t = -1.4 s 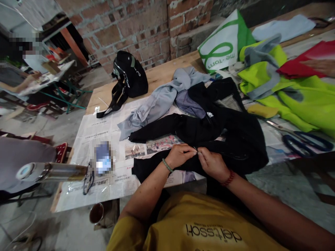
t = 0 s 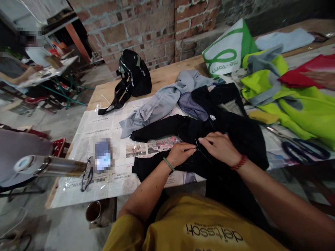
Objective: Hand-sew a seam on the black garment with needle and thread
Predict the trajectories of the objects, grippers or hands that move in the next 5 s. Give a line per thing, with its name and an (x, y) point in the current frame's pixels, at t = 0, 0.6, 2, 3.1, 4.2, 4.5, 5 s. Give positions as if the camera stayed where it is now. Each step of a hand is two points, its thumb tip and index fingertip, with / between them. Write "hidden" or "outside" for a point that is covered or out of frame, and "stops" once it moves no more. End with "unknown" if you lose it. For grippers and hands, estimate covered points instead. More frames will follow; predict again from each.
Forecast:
black garment: (225, 128) (224, 131) (215, 145) (223, 135) (220, 130) (221, 128) (222, 128)
sewing needle with thread: (197, 142) (195, 144) (210, 109) (240, 58) (201, 139) (190, 138) (193, 144)
left hand: (196, 149)/(198, 148) (195, 148)/(196, 150) (195, 148)/(195, 151) (196, 149)/(196, 151) (190, 149)/(190, 147) stops
right hand: (202, 138)/(203, 145) (195, 138)/(196, 140) (216, 105)/(213, 105) (251, 46)/(245, 47) (205, 142)/(201, 139) (196, 137)/(192, 137) (198, 141)/(193, 144)

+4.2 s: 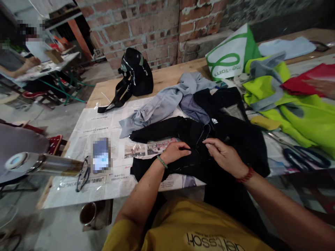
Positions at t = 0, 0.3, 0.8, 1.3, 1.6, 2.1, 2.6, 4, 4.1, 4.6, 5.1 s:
black garment: (222, 134) (224, 132) (225, 132) (223, 132) (222, 131) (222, 131) (223, 132) (230, 137) (232, 137) (231, 141) (226, 144)
sewing needle with thread: (203, 143) (192, 141) (194, 147) (194, 148) (193, 149) (192, 146) (193, 146) (192, 150) (192, 151) (195, 152) (188, 155)
left hand: (191, 152)/(191, 151) (191, 152)/(191, 151) (191, 151)/(192, 151) (191, 152)/(192, 151) (191, 153)/(193, 152) (192, 153)/(194, 152) (193, 151)/(194, 152) (192, 151)/(191, 151) (192, 151)/(191, 151) (192, 155)/(191, 156) (187, 155)/(188, 158)
right hand: (207, 146)/(202, 142) (198, 141)/(193, 140) (200, 145)/(194, 147) (198, 146)/(194, 149) (197, 146)/(194, 150) (190, 141)/(188, 138) (190, 142)/(192, 145) (195, 152)/(193, 151) (196, 153)/(193, 152) (198, 153)/(196, 152) (191, 155)/(188, 154)

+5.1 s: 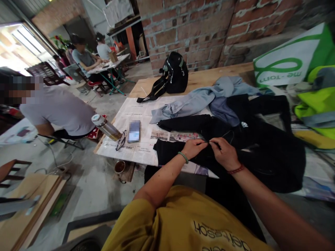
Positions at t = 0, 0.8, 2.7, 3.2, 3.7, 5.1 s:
sewing needle with thread: (208, 142) (208, 142) (315, 75) (304, 84) (294, 93) (207, 150)
left hand: (207, 144)/(207, 147) (207, 144)/(204, 149) (203, 147)/(208, 145) (204, 147)/(208, 145) (204, 147)/(208, 145) (201, 149)/(203, 149)
right hand: (211, 142)/(209, 142) (212, 141)/(211, 141) outside unknown

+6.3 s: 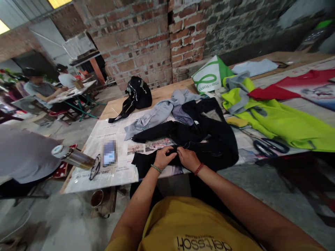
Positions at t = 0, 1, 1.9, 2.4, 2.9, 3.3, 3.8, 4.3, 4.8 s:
black garment: (204, 135) (198, 141) (196, 138) (193, 133) stops
sewing needle with thread: (176, 149) (175, 151) (175, 153) (173, 152) (172, 150) (170, 145) stops
right hand: (178, 152)/(177, 152) (177, 154)/(177, 153) (176, 156)/(175, 155) (175, 153)/(173, 153) (176, 151)/(175, 148) (171, 142)/(173, 145) (171, 142)/(171, 145) (169, 146)/(169, 145) (169, 143)/(171, 146)

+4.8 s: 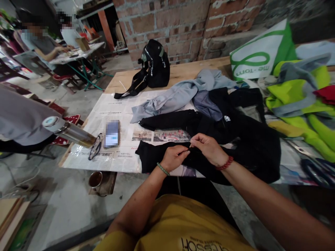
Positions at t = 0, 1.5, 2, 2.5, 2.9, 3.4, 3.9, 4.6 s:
black garment: (230, 135) (232, 136) (231, 136) (230, 143) (235, 136) (234, 136) (230, 137) (231, 137)
sewing needle with thread: (189, 146) hidden (254, 66) (202, 118) (192, 139) (186, 144) (184, 149) (185, 148)
left hand: (189, 152)/(191, 152) (189, 152)/(190, 152) (189, 151)/(190, 152) (187, 153)/(190, 152) (184, 150)/(184, 151) stops

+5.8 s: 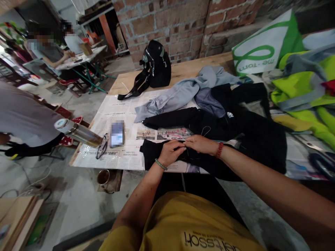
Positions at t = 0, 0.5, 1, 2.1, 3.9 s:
black garment: (234, 132) (234, 131) (234, 132) (233, 133) (231, 138)
sewing needle with thread: (185, 144) (187, 148) (186, 147) (187, 138) (228, 122)
right hand: (184, 142)/(190, 147) (191, 151)/(187, 146) (189, 147)/(187, 148) (198, 129)/(197, 129) (245, 109)/(245, 108)

